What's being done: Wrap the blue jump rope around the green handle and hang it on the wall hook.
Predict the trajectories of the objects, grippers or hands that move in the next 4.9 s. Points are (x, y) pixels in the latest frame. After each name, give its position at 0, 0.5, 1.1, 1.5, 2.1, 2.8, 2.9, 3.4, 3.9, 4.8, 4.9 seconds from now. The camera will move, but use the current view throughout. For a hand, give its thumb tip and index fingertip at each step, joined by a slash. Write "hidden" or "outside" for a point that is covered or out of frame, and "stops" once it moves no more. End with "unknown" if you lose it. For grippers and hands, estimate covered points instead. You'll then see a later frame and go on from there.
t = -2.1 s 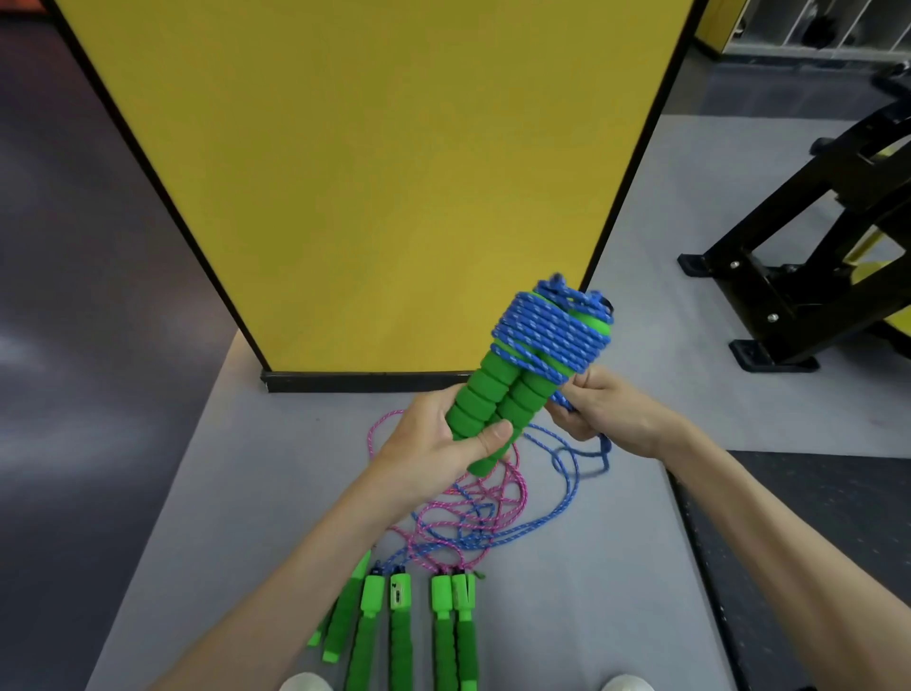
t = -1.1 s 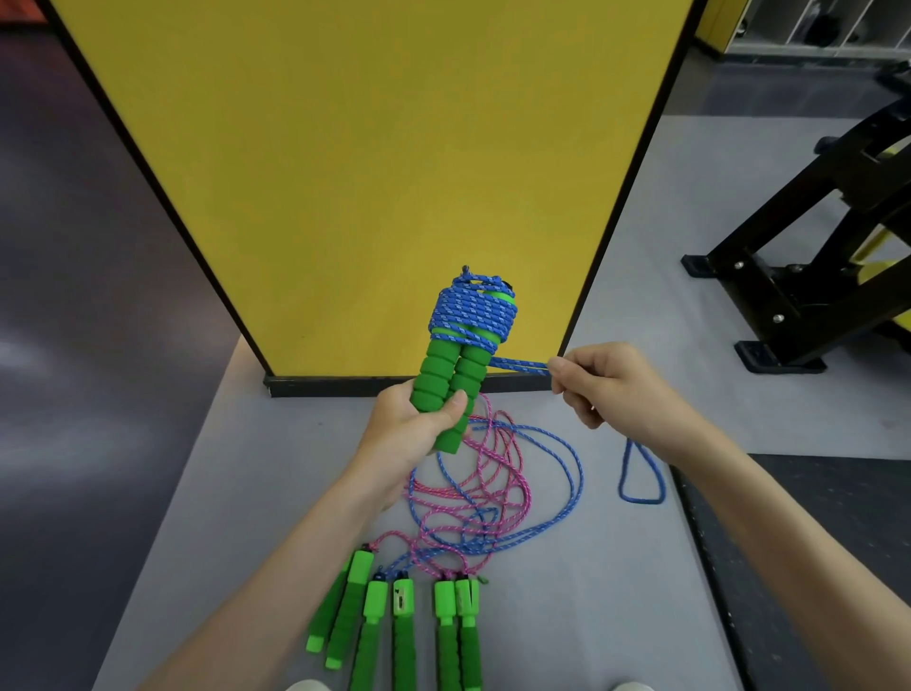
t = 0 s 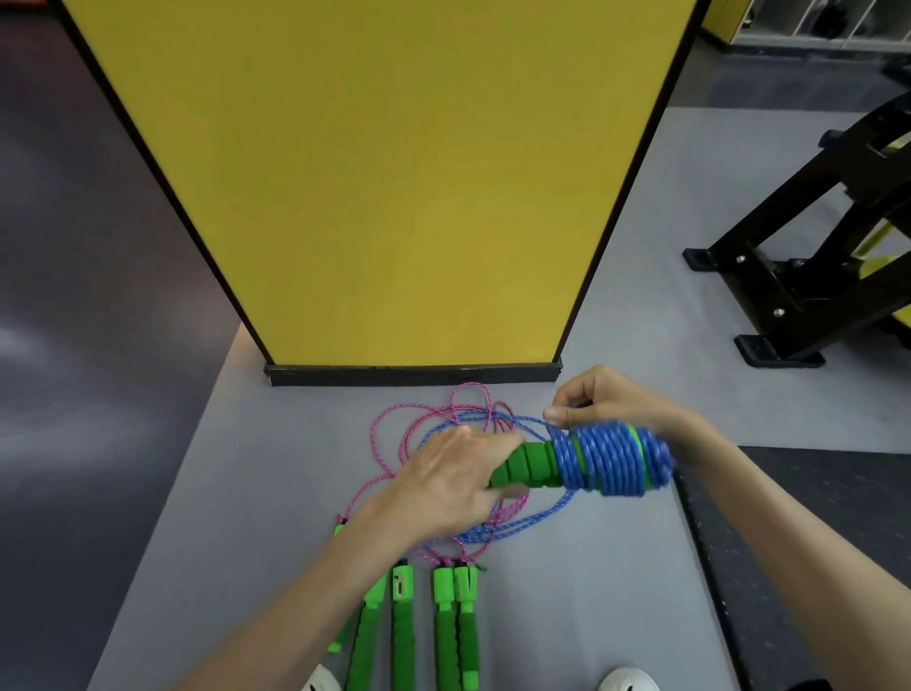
blue jump rope with green handles: (572, 460) (485, 335) (484, 338) (541, 353) (507, 352) (467, 347) (462, 346) (434, 324) (422, 315) (411, 327) (405, 326)
left hand: (525, 483)/(512, 465) (489, 383)/(496, 377) (477, 380)/(460, 389) (451, 447)/(472, 391) (522, 403)/(481, 349) (488, 379)/(465, 347) (488, 374)/(468, 346) (459, 333)/(454, 333) (442, 323)/(431, 319) (432, 330)/(434, 334) (425, 328)/(423, 329)
right hand: (536, 428)/(554, 433) (524, 370)/(529, 405) (517, 376)/(526, 420) (500, 370)/(525, 420) (505, 375)/(533, 408) (505, 384)/(511, 412) (512, 375)/(511, 392) (491, 391)/(498, 400) (461, 411)/(461, 433) (455, 397)/(466, 445) (453, 394)/(450, 447)

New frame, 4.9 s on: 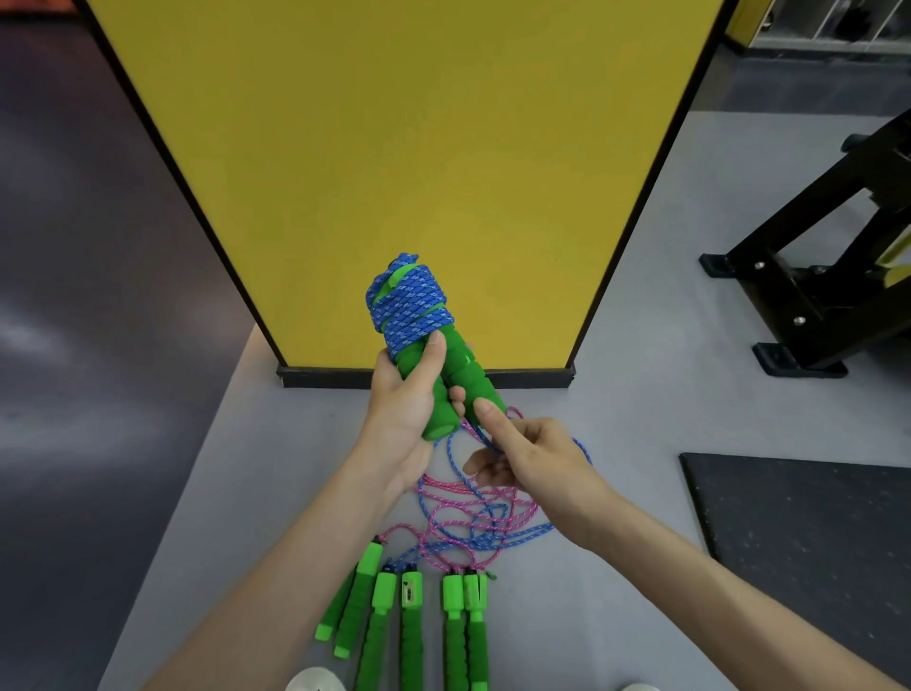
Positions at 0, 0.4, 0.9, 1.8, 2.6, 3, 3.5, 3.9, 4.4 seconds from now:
blue jump rope with green handles: (421, 331) (438, 330) (437, 330) (525, 373) (515, 380) (523, 378) (571, 405) (595, 417) (579, 417)
left hand: (441, 333)/(439, 333) (457, 336)/(445, 334) (459, 340)/(437, 328) (560, 401)/(518, 358) (545, 412)/(518, 406) (549, 418)/(530, 421) (594, 462)/(567, 450) (609, 485)/(591, 466) (604, 478)/(580, 462)
right hand: (469, 401)/(465, 454) (490, 407)/(509, 433) (494, 407)/(488, 420) (595, 340)/(587, 331) (526, 389)/(550, 378) (572, 358)/(575, 346) (582, 364)/(573, 346) (582, 347)/(577, 352) (557, 355)/(575, 366)

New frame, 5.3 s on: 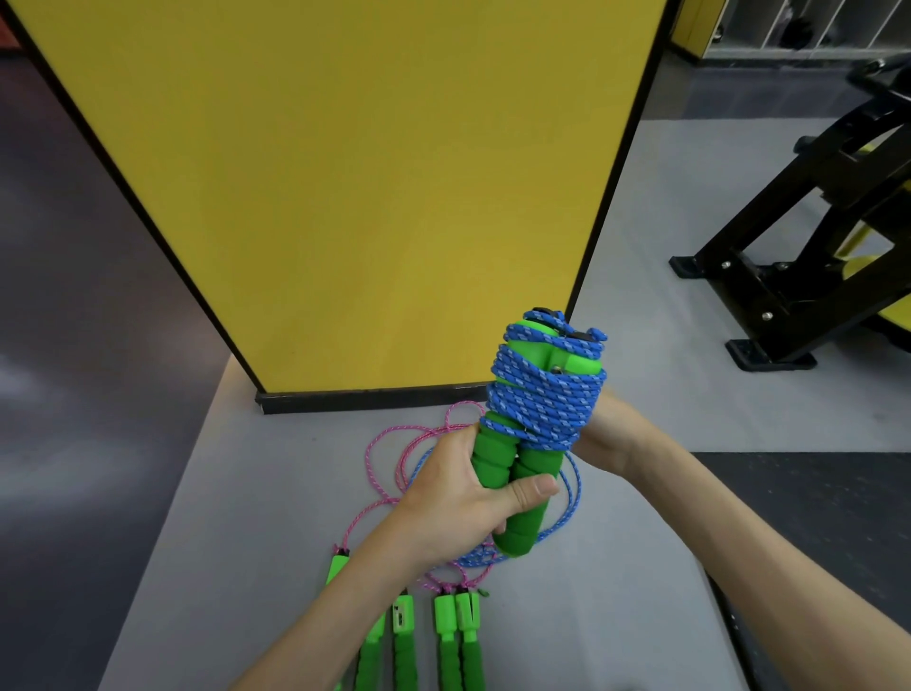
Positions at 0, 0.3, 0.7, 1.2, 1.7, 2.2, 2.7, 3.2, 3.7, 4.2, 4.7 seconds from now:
blue jump rope with green handles: (535, 426) (531, 422) (509, 408) (487, 397) (486, 397) (498, 403) (515, 413) (534, 425) (509, 412) (511, 410) (497, 400)
left hand: (555, 478)/(528, 472) (552, 472)/(525, 464) (535, 451)/(513, 451) (527, 420)/(502, 433) (452, 381)/(496, 444) (452, 387)/(513, 441) (474, 392)/(538, 445) (488, 396)/(542, 467) (464, 382)/(513, 449) (463, 377)/(506, 445) (556, 443)/(542, 430)
right hand: (520, 384)/(501, 383) (512, 380)/(490, 387) (534, 355)/(510, 368) (533, 372)/(513, 385) (529, 382)/(514, 389) (523, 387)/(500, 373) (495, 404)/(512, 422) (502, 404)/(512, 412) (539, 412)/(560, 408) (558, 427)/(569, 434) (542, 374)/(516, 358)

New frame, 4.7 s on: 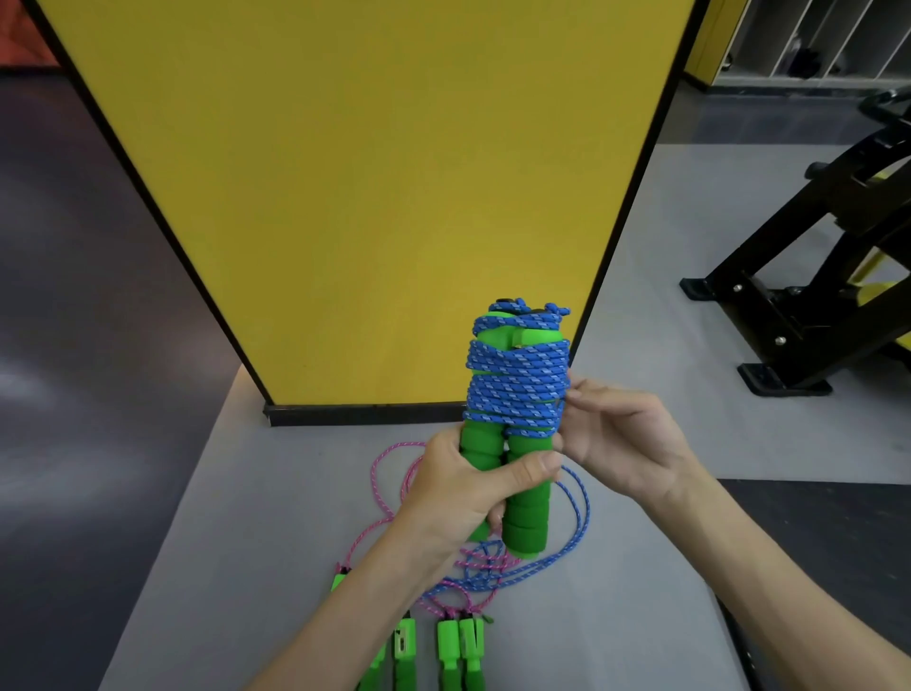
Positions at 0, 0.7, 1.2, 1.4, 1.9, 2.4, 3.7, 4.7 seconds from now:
blue jump rope with green handles: (512, 422) (504, 423) (480, 420) (478, 419) (495, 425) (498, 433) (502, 438) (517, 407)
left hand: (573, 469)/(558, 454) (546, 442)/(533, 461) (520, 435)/(504, 459) (517, 437)/(502, 459) (534, 451)/(508, 481) (528, 463)/(508, 485) (535, 461)/(529, 479) (528, 451)/(519, 433)
right hand: (559, 397)/(532, 380) (556, 411)/(553, 383) (553, 403)/(531, 369) (521, 400)/(514, 381) (538, 391)/(531, 387) (552, 390)/(543, 378) (555, 380)/(545, 420) (521, 428)/(504, 417)

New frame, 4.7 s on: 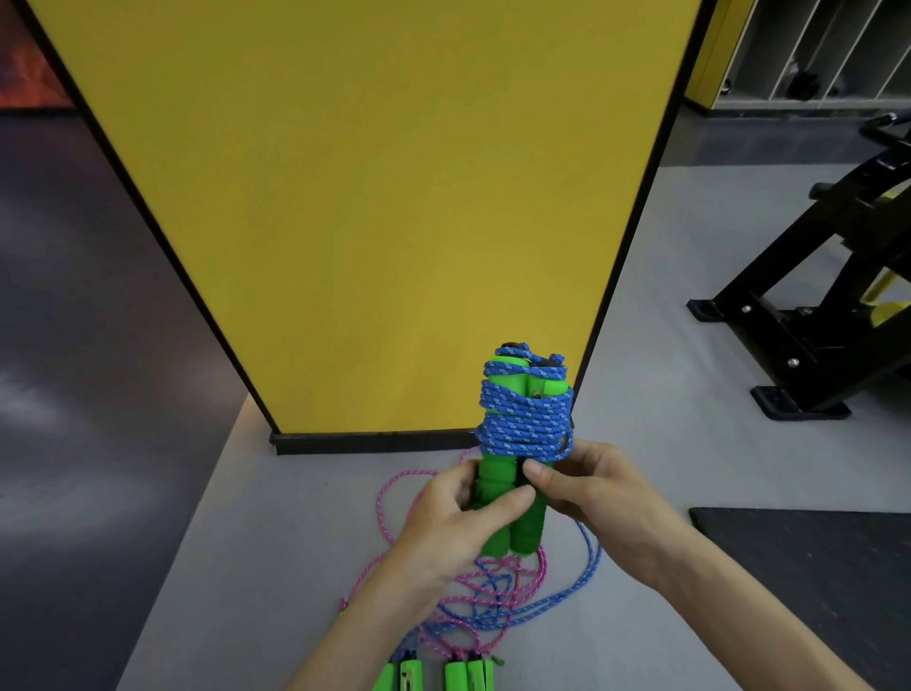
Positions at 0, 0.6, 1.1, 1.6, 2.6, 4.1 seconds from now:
blue jump rope with green handles: (521, 445) (501, 384) (470, 198) outside outside outside
left hand: (533, 492)/(524, 471) (487, 300)/(488, 303) outside outside unknown
right hand: (525, 467)/(508, 455) (510, 366)/(496, 362) outside unknown

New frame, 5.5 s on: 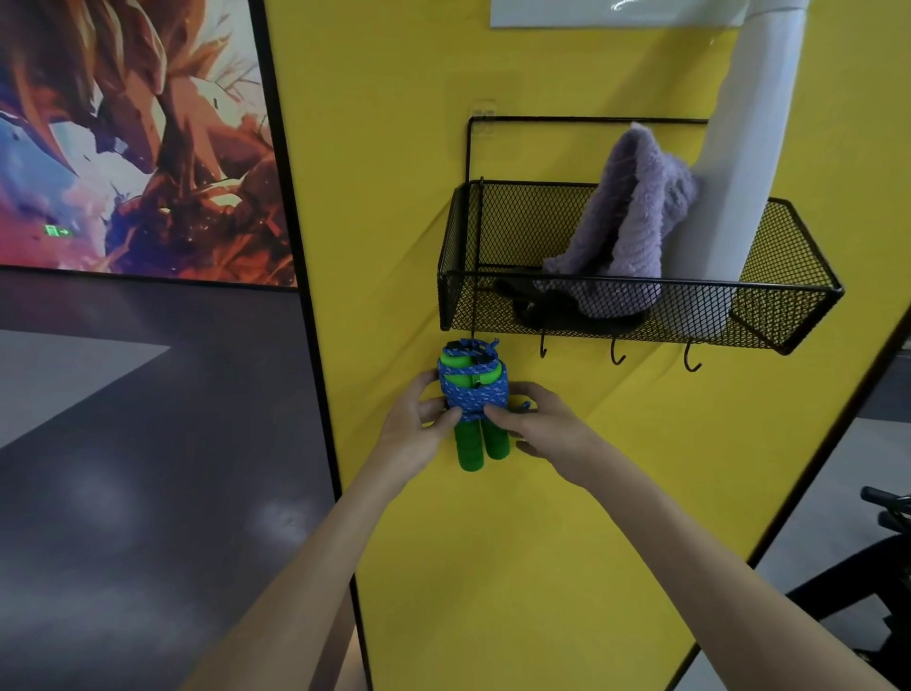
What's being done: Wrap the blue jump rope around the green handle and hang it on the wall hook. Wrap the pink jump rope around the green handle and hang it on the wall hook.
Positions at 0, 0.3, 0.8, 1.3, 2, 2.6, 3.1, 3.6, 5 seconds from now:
left hand: (460, 408)/(446, 369) (464, 413)/(442, 371) (455, 412)/(433, 378) (440, 440)/(453, 440) (528, 652)/(551, 653) outside outside outside outside
right hand: (481, 403)/(494, 385) (487, 413)/(504, 397) (497, 410)/(512, 399) (545, 436)/(540, 441) (594, 667)/(571, 665) outside outside outside outside

